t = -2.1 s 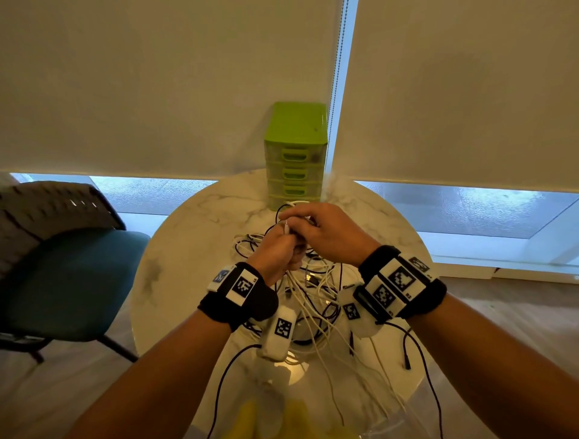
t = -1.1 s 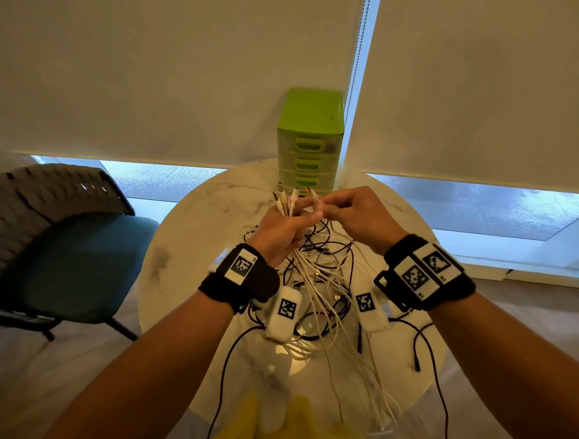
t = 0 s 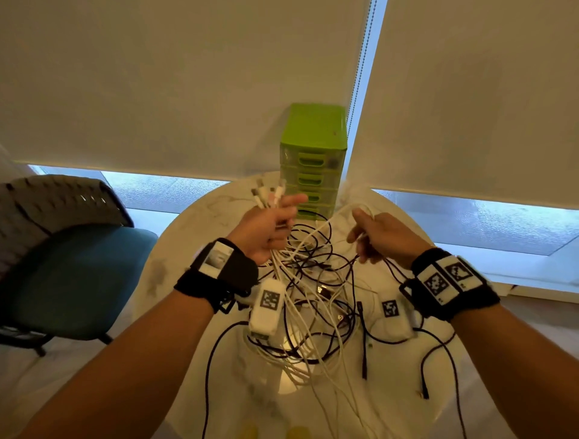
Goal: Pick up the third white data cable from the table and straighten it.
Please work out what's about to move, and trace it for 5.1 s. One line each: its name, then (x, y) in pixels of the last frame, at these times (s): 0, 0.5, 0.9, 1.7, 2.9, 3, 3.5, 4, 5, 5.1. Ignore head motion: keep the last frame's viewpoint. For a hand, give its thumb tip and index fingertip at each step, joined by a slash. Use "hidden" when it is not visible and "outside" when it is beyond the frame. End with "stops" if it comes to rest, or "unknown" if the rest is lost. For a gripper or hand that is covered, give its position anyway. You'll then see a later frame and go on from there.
bundle of white data cables: (280, 258) (307, 252) (287, 238) (302, 269) (298, 247) (308, 250) (423, 267) (492, 284) (417, 307) (410, 300)
white data cable: (342, 212) (335, 157) (294, 150) (362, 273) (351, 198) (356, 204) (447, 316) hidden hidden hidden
left hand: (294, 210)/(307, 198) (332, 192)/(340, 199) (296, 166)/(317, 163) (335, 220)/(334, 213) (333, 196)/(334, 215) (344, 193)/(349, 212) (456, 185)/(454, 219) (531, 188)/(528, 224) (417, 256)/(431, 255) (407, 244)/(425, 244)
right hand: (355, 208)/(349, 243) (332, 215)/(329, 209) (339, 222)/(334, 235) (348, 200)/(336, 203) (358, 204)/(352, 188) (364, 206)/(357, 213) (508, 231)/(491, 226) (481, 333)/(486, 355) (405, 228)/(392, 233) (399, 218)/(386, 221)

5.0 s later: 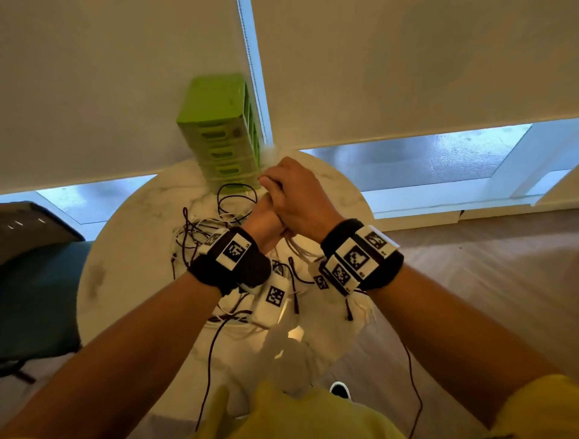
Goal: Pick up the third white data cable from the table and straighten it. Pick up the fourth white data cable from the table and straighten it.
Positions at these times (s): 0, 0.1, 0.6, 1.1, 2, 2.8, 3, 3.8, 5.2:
bundle of white data cables: (294, 244) (286, 239) (247, 214) (180, 217) (121, 308) (124, 324) (121, 323) (161, 302) (170, 285)
white data cable: hidden hidden hidden hidden (200, 253) (187, 281) (179, 277) (165, 256) (168, 264)
left hand: (291, 201)/(296, 197) (279, 192)/(288, 188) (217, 134)/(233, 151) (173, 151)/(174, 171) (113, 245)/(109, 259) (122, 265)/(116, 277) (122, 265)/(118, 276) (149, 239)/(157, 255) (144, 227)/(151, 233)
right hand: (263, 177)/(262, 184) (254, 169)/(253, 175) (227, 158)/(237, 139) (185, 211)/(198, 231) (209, 287)/(213, 257) (166, 315)/(177, 310) (171, 283)/(174, 284) (146, 261)/(158, 247) (156, 262)/(158, 234)

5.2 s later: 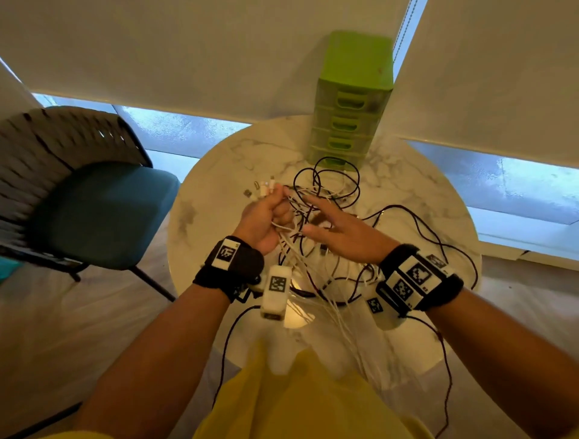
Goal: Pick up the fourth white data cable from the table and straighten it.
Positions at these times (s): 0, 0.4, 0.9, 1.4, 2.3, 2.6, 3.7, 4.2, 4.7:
bundle of white data cables: (294, 253) (285, 244) (301, 235) (302, 231) (317, 235) (341, 252) (433, 203) (472, 203) (501, 228)
white data cable: (294, 231) (358, 212) (372, 174) (378, 131) (357, 185) (429, 199) hidden hidden hidden
left hand: (281, 186)/(290, 195) (281, 170)/(293, 171) (318, 185)/(317, 196) (329, 191)/(324, 202) (349, 181)/(345, 196) (387, 221)/(387, 233) (498, 111)/(513, 129) (511, 126)/(524, 143) (537, 156)/(543, 173)
right hand: (301, 230)/(298, 199) (369, 201)/(365, 204) (406, 184)/(387, 177) (410, 112)/(392, 115) (370, 182)/(366, 153) (446, 187)/(439, 192) (475, 277)/(480, 294) (546, 260)/(529, 275) (534, 318)/(535, 296)

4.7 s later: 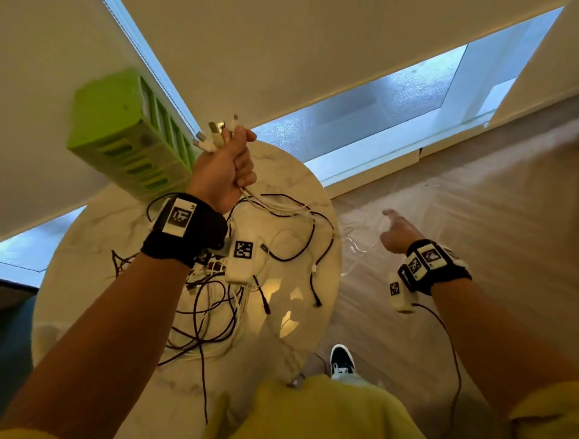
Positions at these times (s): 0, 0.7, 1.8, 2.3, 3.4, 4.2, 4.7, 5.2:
bundle of white data cables: (261, 204) (247, 227) (206, 263) (185, 267) (83, 262) (140, 299) (135, 292) (121, 267)
white data cable: hidden hidden (216, 216) (176, 242) (160, 218) (184, 173) (119, 227) (179, 196)
left hand: (241, 129)/(252, 142) (176, 155)/(190, 192) (186, 228)/(184, 208) (142, 214)/(161, 228) outside/(18, 196) (117, 232)/(121, 239) (120, 230)/(120, 222) (71, 211)/(75, 203)
right hand: (383, 235)/(380, 214) (296, 259)/(310, 258) (213, 208)/(206, 206) (156, 231)/(175, 217) (205, 219)/(208, 223) (208, 138)/(190, 150) (119, 222)/(126, 239) (236, 202)/(242, 195)

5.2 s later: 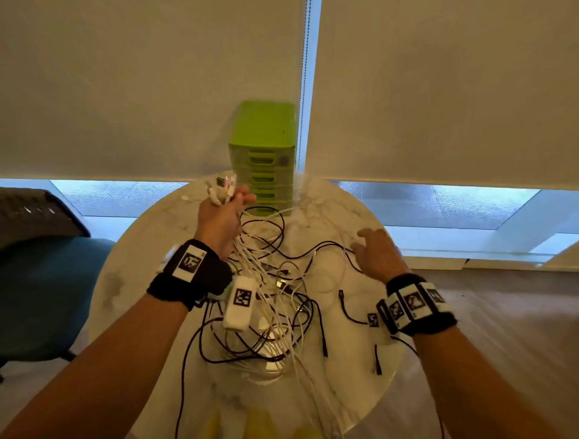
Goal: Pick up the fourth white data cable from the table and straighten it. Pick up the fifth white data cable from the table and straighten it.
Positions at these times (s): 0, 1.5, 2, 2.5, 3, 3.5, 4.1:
bundle of white data cables: (251, 258) (419, 265) (433, 282) (446, 288) (450, 290) (334, 285) (303, 267)
white data cable: (317, 220) (443, 276) (473, 271) (487, 282) (472, 298) hidden hidden
left hand: (238, 196)/(247, 192) (439, 192)/(451, 203) (460, 207)/(470, 220) (471, 216)/(481, 229) (471, 216)/(483, 230) (341, 229)/(350, 238) (298, 213)/(305, 219)
right hand: (354, 244)/(355, 240) (419, 296)/(418, 288) (474, 277)/(473, 277) (487, 294)/(482, 290) (467, 288)/(451, 268) (377, 308)/(381, 308) (283, 185)/(281, 199)

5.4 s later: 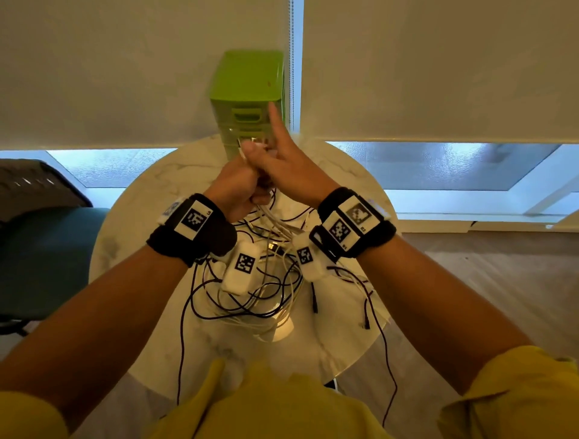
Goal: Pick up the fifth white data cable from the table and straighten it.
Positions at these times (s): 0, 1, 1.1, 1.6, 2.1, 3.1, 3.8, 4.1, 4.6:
bundle of white data cables: (271, 217) (226, 272) (217, 270) (235, 276) (234, 266) (206, 234) (240, 254) (223, 246) (213, 255)
white data cable: hidden (265, 247) (262, 246) (289, 245) (241, 232) (266, 211) (275, 150) (284, 149) (288, 111)
left hand: (273, 154)/(277, 163) (197, 219)/(211, 225) (193, 220)/(210, 226) (204, 221)/(213, 228) (227, 218)/(224, 214) (169, 148)/(175, 163) (247, 181)/(256, 191) (234, 178)/(239, 183) (234, 190)/(235, 202)
right hand: (243, 143)/(266, 109) (268, 250)/(272, 248) (269, 251)/(272, 247) (290, 248)/(296, 247) (227, 216)/(223, 225) (295, 208)/(309, 221) (252, 94)/(250, 108) (316, 156)/(283, 147) (303, 98)/(302, 107)

